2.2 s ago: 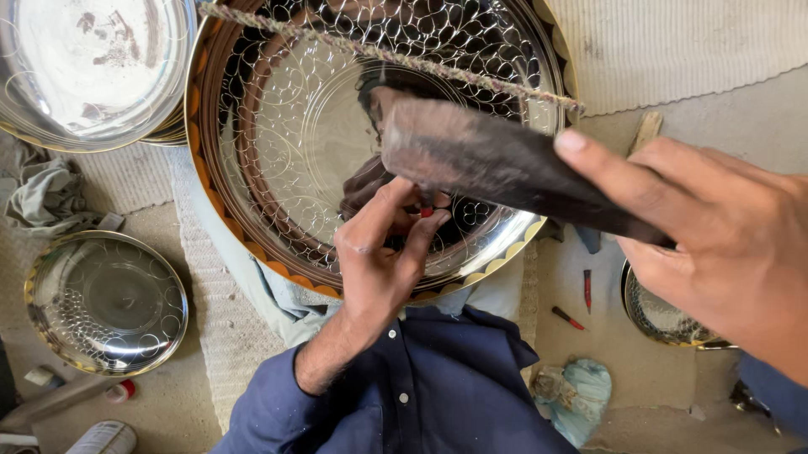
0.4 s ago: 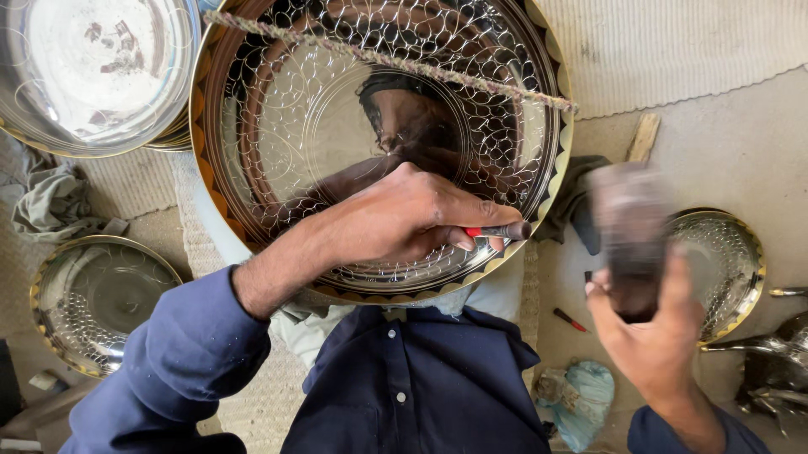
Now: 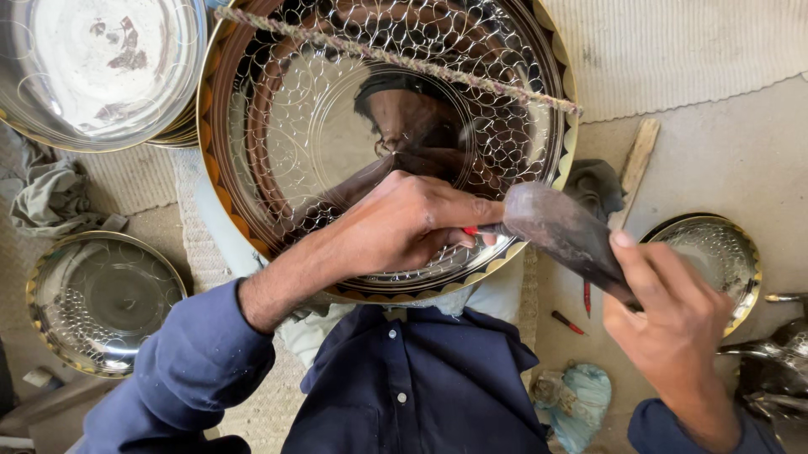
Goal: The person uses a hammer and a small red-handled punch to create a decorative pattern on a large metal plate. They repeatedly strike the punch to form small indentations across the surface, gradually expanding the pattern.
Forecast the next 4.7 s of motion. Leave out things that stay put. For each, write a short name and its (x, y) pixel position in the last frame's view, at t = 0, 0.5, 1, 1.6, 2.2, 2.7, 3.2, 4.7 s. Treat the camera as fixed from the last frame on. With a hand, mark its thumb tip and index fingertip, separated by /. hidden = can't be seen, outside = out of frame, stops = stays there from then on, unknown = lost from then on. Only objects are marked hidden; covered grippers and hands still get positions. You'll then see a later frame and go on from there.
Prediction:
dark wooden mallet: (574, 242) (631, 129) (544, 221) (595, 240) (639, 198) (619, 123) (507, 201) (600, 311)
red-handled metal punch: (482, 230) (341, 217) (312, 210) (340, 202) (363, 211) (358, 216) (404, 214) (458, 271)
left hand: (457, 236)/(510, 207) (359, 219)/(344, 196) (312, 192)/(306, 179) (355, 224)/(344, 186) (381, 232)/(352, 188) (381, 230)/(349, 197) (404, 228)/(407, 184) (433, 274)/(488, 266)
right hand: (612, 277)/(639, 239) (545, 192)/(650, 138) (484, 264)/(560, 206) (517, 261)/(557, 239) (555, 312)/(640, 226) (557, 250)/(616, 142) (576, 256)/(566, 172) (539, 330)/(613, 308)

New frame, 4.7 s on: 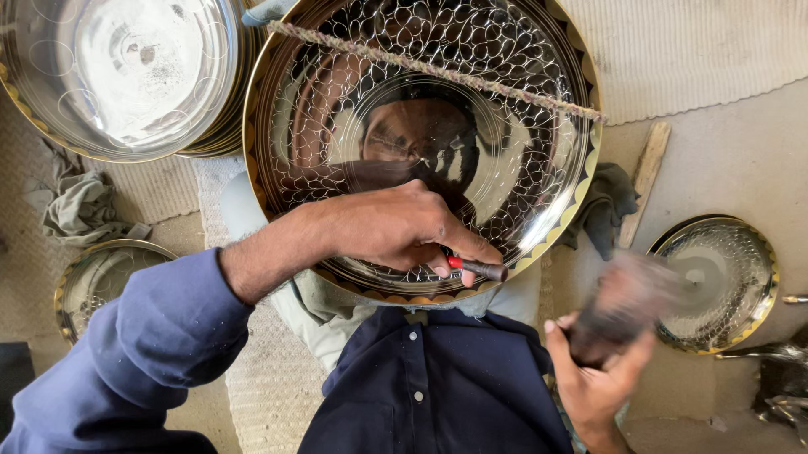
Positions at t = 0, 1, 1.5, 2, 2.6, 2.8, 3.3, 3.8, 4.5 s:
dark wooden mallet: (619, 309) (532, 209) (501, 188) (612, 227) (666, 332) (572, 296) (621, 196) (540, 207) (520, 203)
red-handled metal punch: (475, 267) (384, 189) (403, 207) (466, 226) (480, 259) (477, 258) (448, 209) (437, 199) (421, 208)
left hand: (449, 270)/(505, 262) (402, 208)/(382, 170) (412, 214)/(404, 179) (441, 231)/(487, 210) (456, 260)/(515, 262) (448, 262)/(502, 256) (427, 223)/(455, 188) (419, 221)/(444, 176) (409, 212)/(433, 182)
right hand: (555, 329)/(631, 307) (566, 265)/(570, 197) (586, 231)/(565, 154) (578, 279)/(618, 225) (563, 319)/(656, 313) (549, 314)/(607, 296) (572, 262)/(621, 209) (572, 258)/(584, 191) (583, 240)/(588, 186)

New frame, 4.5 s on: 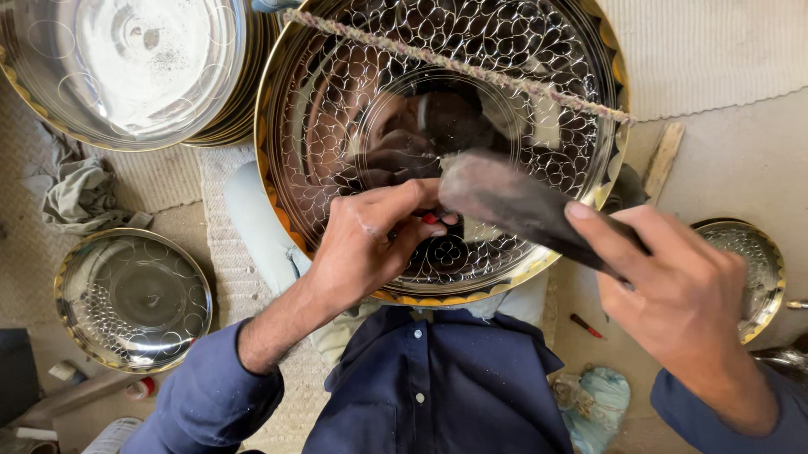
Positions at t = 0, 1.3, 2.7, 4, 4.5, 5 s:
dark wooden mallet: (537, 212) (714, 310) (613, 315) (552, 168) (596, 178) (621, 255)
red-handled metal punch: (434, 216) (508, 219) (509, 265) (452, 192) (480, 203) (502, 237)
left hand: (422, 219)/(448, 189) (483, 236)/(535, 196) (485, 258)/(537, 268) (446, 210)/(459, 167) (464, 223)/(496, 176) (472, 246)/(518, 228)
right hand: (600, 252)/(611, 199) (611, 324)/(741, 323) (558, 312)/(618, 305) (626, 243)/(612, 160) (644, 239)/(665, 175) (588, 299)/(655, 247)

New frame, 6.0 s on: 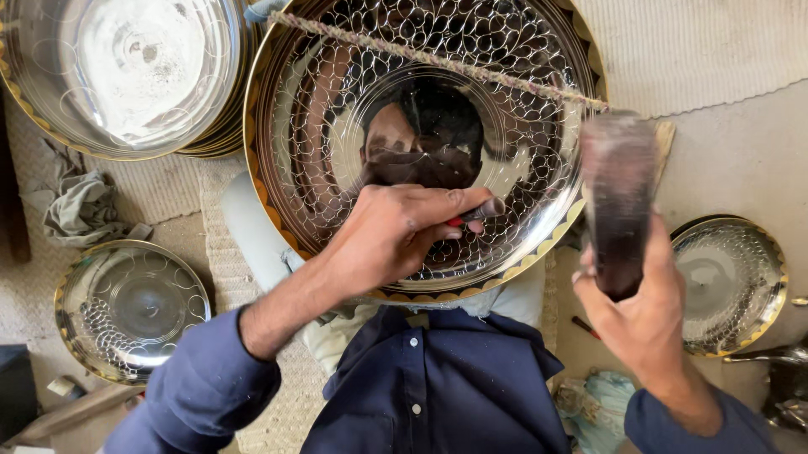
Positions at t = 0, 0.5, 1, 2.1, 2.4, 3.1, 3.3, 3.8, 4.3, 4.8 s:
dark wooden mallet: (619, 202) (528, 190) (536, 180) (564, 280) (578, 233) (526, 170) (557, 162) (571, 206) (550, 283) (598, 275)
red-handled metal punch: (472, 214) (433, 206) (426, 195) (489, 255) (474, 226) (418, 212) (416, 203) (460, 217) (482, 265) (479, 255)
left hand: (441, 227)/(481, 193) (416, 220)/(439, 171) (433, 217)/(430, 173) (465, 260)/(518, 245) (445, 235)/(488, 209) (422, 232)/(421, 187) (424, 228)/(414, 186) (437, 235)/(469, 197) (461, 270)/(512, 253) (458, 265)/(504, 244)
right hand: (579, 270)/(625, 203) (609, 244)/(574, 170) (611, 227)/(578, 145) (548, 311)/(589, 272) (574, 286)/(623, 222) (608, 224)/(564, 141) (617, 229)/(608, 136) (584, 263)/(614, 184) (561, 326)/(589, 287) (548, 314)/(614, 262)

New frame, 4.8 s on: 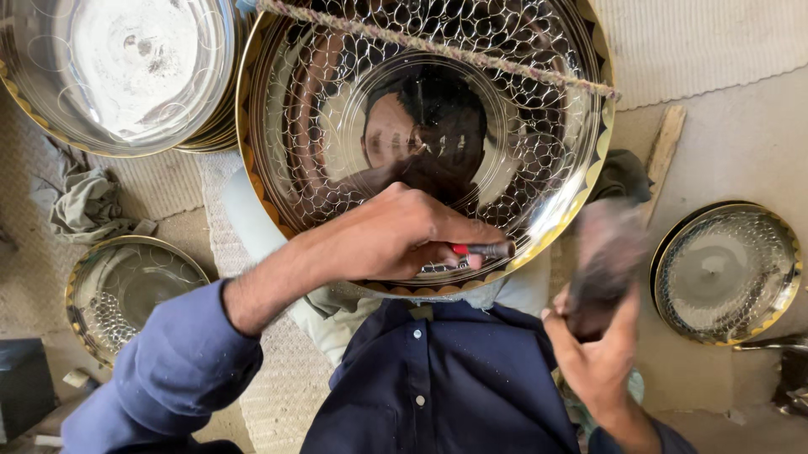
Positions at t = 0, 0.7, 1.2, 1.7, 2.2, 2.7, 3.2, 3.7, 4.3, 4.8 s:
dark wooden mallet: (603, 269) (514, 196) (597, 153) (550, 215) (589, 285) (580, 356) (614, 297) (687, 353) (574, 247) (524, 184)
red-handled metal punch: (480, 250) (411, 212) (421, 202) (463, 217) (484, 263) (479, 306) (478, 229) (481, 258) (463, 227) (407, 207)
left hand: (459, 260)/(506, 239) (416, 233)/(417, 184) (431, 227)/(423, 185) (446, 240)/(475, 194) (449, 264)/(513, 252) (445, 306)/(505, 323) (455, 264)/(487, 212) (451, 268)/(510, 247) (429, 248)/(472, 205) (415, 232)/(405, 186)
right hand: (551, 308)/(620, 255) (617, 232)/(548, 180) (637, 214)/(666, 148) (587, 275)/(592, 195) (551, 326)/(609, 281) (548, 318)/(567, 320) (538, 307)/(578, 291) (577, 336)/(687, 329) (582, 308)/(610, 251) (598, 238)/(567, 151)

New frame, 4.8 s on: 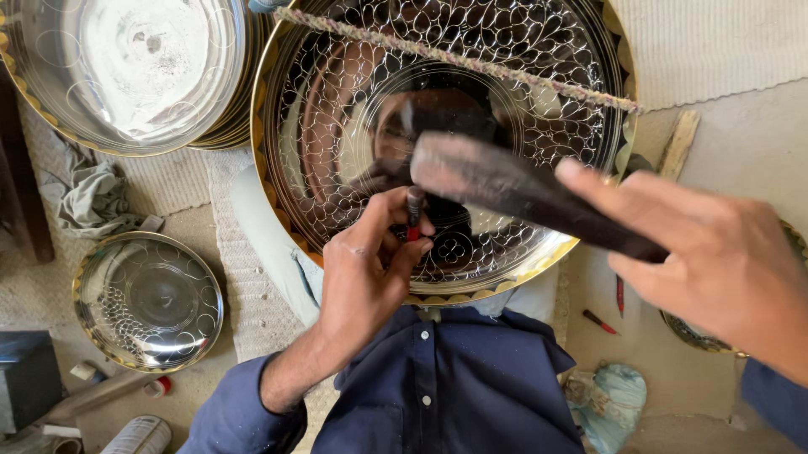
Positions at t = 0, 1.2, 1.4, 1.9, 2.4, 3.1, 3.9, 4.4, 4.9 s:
dark wooden mallet: (533, 193) (584, 244) (581, 256) (614, 295) (538, 323) (604, 323) (532, 207) (529, 221) (714, 216)
red-handled metal punch: (414, 216) (478, 240) (481, 250) (489, 288) (480, 307) (480, 288) (418, 216) (415, 217) (463, 229)
left hand: (422, 240)/(413, 195) (449, 261)/(489, 217) (452, 268)/(502, 234) (455, 297)/(513, 282) (453, 317)/(513, 319) (454, 299)/(512, 287) (421, 248)/(418, 200) (430, 248)/(416, 201) (443, 258)/(474, 201)
right hand: (607, 248)/(577, 161) (592, 300)/(618, 231) (581, 316)/(613, 247) (561, 338)/(630, 292) (543, 341)/(578, 329) (554, 343)/(616, 307) (605, 257)/(569, 176) (574, 273)/(559, 178) (626, 280)/(714, 215)

